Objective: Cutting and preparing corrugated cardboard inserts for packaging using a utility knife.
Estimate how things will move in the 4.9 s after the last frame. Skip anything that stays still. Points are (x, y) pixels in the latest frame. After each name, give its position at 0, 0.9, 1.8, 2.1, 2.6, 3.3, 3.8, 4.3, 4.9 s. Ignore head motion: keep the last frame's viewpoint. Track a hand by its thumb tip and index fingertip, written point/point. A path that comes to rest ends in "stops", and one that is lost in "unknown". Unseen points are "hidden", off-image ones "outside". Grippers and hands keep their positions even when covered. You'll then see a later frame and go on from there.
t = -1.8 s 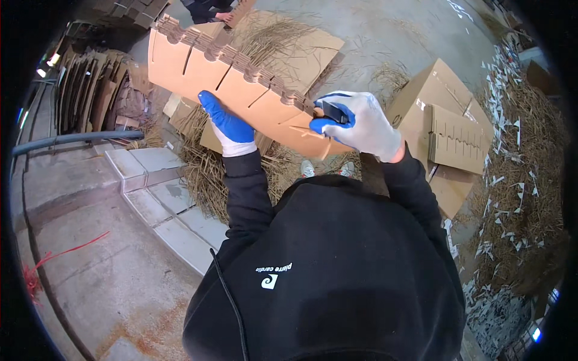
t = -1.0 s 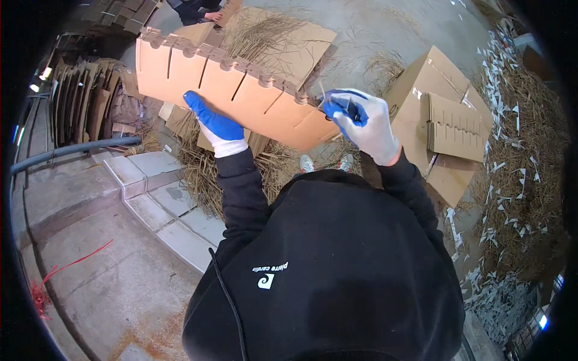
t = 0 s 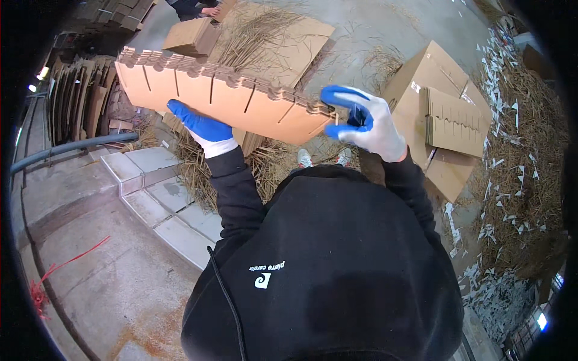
stack of slotted cardboard inserts: (224, 95) (226, 88) (245, 72) (251, 68) (285, 75) (278, 55) (420, 136) (422, 139) (427, 143)
red and black utility knife: (356, 116) (375, 150) outside outside outside outside (466, 151) (447, 145) (454, 150)
left hand: (168, 105)/(178, 80) (182, 93)/(197, 86) (220, 82)/(235, 64) (237, 83)/(243, 69) (263, 85)/(274, 76) (285, 89)/(261, 75) (404, 141)/(396, 118) (420, 148)/(413, 110) (431, 159)/(423, 134)
right hand: (339, 120)/(335, 94) (379, 110)/(362, 106) (316, 18)/outside (278, 8)/outside outside outside (454, 139)/(454, 132) (438, 142)/(438, 134) (442, 145)/(442, 140)

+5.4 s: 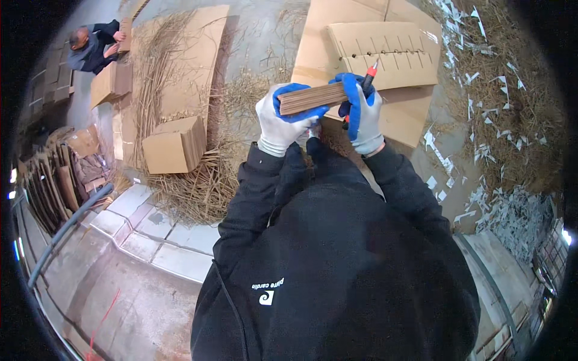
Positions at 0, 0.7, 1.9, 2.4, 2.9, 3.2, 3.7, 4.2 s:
stack of slotted cardboard inserts: (313, 99) (320, 99) (264, 97) (223, 109) (197, 123) (202, 125) (181, 122) (181, 170)
red and black utility knife: (366, 83) (367, 108) (311, 74) (235, 84) (221, 82) (222, 91) (223, 99) (275, 169)
left hand: (324, 110)/(301, 89) (326, 108)/(300, 91) (199, 60)/(203, 53) (143, 95)/(157, 85) (143, 105)/(146, 101) (147, 107)/(150, 103) (166, 119)/(146, 125) (208, 180)/(154, 177)
right hand: (349, 78)/(340, 79) (351, 114)/(360, 81) (315, 88)/(305, 38) (251, 95)/(218, 68) (250, 84)/(211, 72) (252, 94)/(215, 83) (258, 106)/(213, 89) (286, 185)/(267, 164)

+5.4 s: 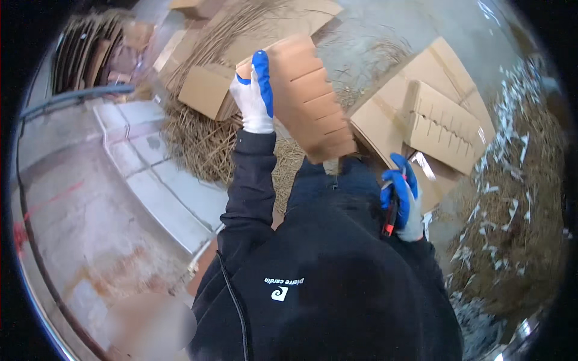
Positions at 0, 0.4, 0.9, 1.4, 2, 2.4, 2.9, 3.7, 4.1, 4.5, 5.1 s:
stack of slotted cardboard inserts: (305, 99) (342, 147) (376, 165) (374, 150) (374, 147) (371, 145) (367, 145) stops
red and black utility knife: (396, 200) (422, 174) (394, 140) (372, 119) (360, 109) (359, 107) (359, 108) (366, 98) (363, 96) (361, 96) (361, 101)
left hand: (256, 55)/(265, 57) (299, 102)/(304, 108) (336, 136)/(341, 140) (337, 121)/(339, 125) (344, 121)/(344, 125) (345, 119)/(343, 125) (353, 121)/(345, 124) stops
right hand: (396, 175)/(394, 158) (423, 170)/(411, 154) (398, 143)/(387, 132) (374, 121)/(364, 115) (363, 109)/(356, 107) (363, 107)/(356, 106) (365, 107)/(356, 106) (365, 104)/(359, 104) (362, 104)/(358, 104) (358, 107)/(357, 106) (357, 109)/(358, 108)

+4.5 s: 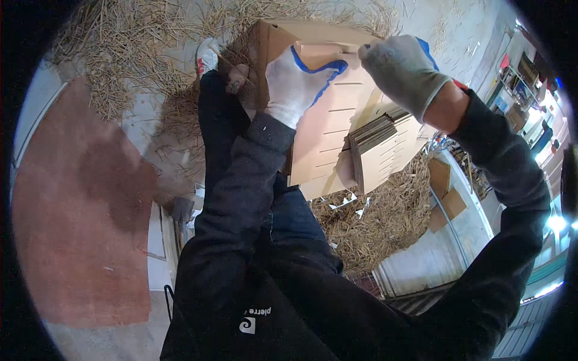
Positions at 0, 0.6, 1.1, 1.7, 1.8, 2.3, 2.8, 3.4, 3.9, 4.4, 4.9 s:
red and black utility knife: (397, 61) (385, 61) (377, 62) (396, 67) (406, 69) (403, 77) (397, 74) (420, 78) (396, 73) (399, 74) (392, 69)
left hand: (340, 65)/(317, 50) (345, 64)/(315, 51) (346, 66)/(315, 52) (350, 71)/(318, 60) (353, 69)/(321, 57) (344, 67)/(317, 58) (347, 67)/(317, 58) (342, 68)/(321, 57) (347, 68)/(316, 56) stops
right hand: (374, 63)/(371, 59) (366, 60)/(365, 59) (363, 60)/(362, 62) (387, 63)/(388, 65) (392, 56)/(395, 58) (403, 82)/(390, 64) (396, 78)/(384, 64) (417, 74)/(408, 63) (393, 76)/(382, 64) (385, 76)/(380, 67) (374, 70)/(373, 69)

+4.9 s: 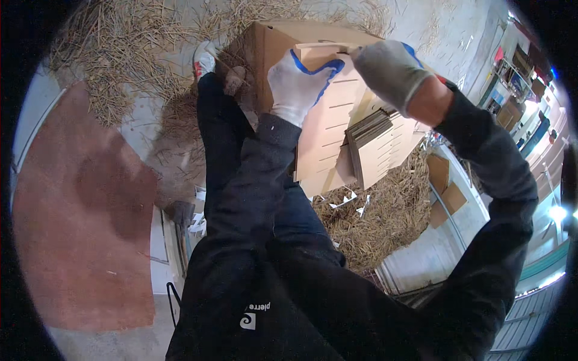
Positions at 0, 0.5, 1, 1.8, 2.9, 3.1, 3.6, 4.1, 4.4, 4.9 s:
red and black utility knife: (384, 63) (383, 62) (376, 57) (402, 95) (397, 85) (396, 82) (385, 82) (364, 77) (363, 76) (413, 74)
right hand: (366, 66)/(366, 64) (378, 69)/(369, 49) (383, 59)/(381, 58) (420, 93)/(400, 75) (412, 81)/(390, 75) (409, 85)/(385, 67) (379, 65)/(368, 71) (365, 66)/(353, 71) (366, 72)/(348, 60) (411, 63)/(401, 66)

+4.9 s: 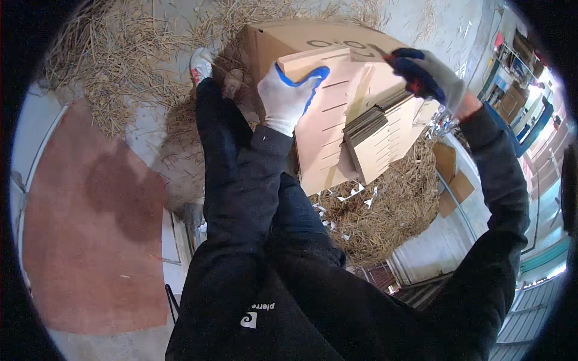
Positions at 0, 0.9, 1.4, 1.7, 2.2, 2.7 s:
stack of slotted cardboard inserts: (320, 114) (367, 253) outside outside outside hidden
red and black utility knife: (402, 69) (466, 190) (469, 247) (447, 307) outside (467, 264)
left hand: (326, 72)/(302, 66) (353, 257)/(360, 276) outside outside outside unknown
right hand: (399, 58)/(389, 62) (466, 216)/(450, 138) (466, 272)/(481, 220) (411, 320)/(443, 317) (387, 354)/outside (444, 289)/(476, 263)

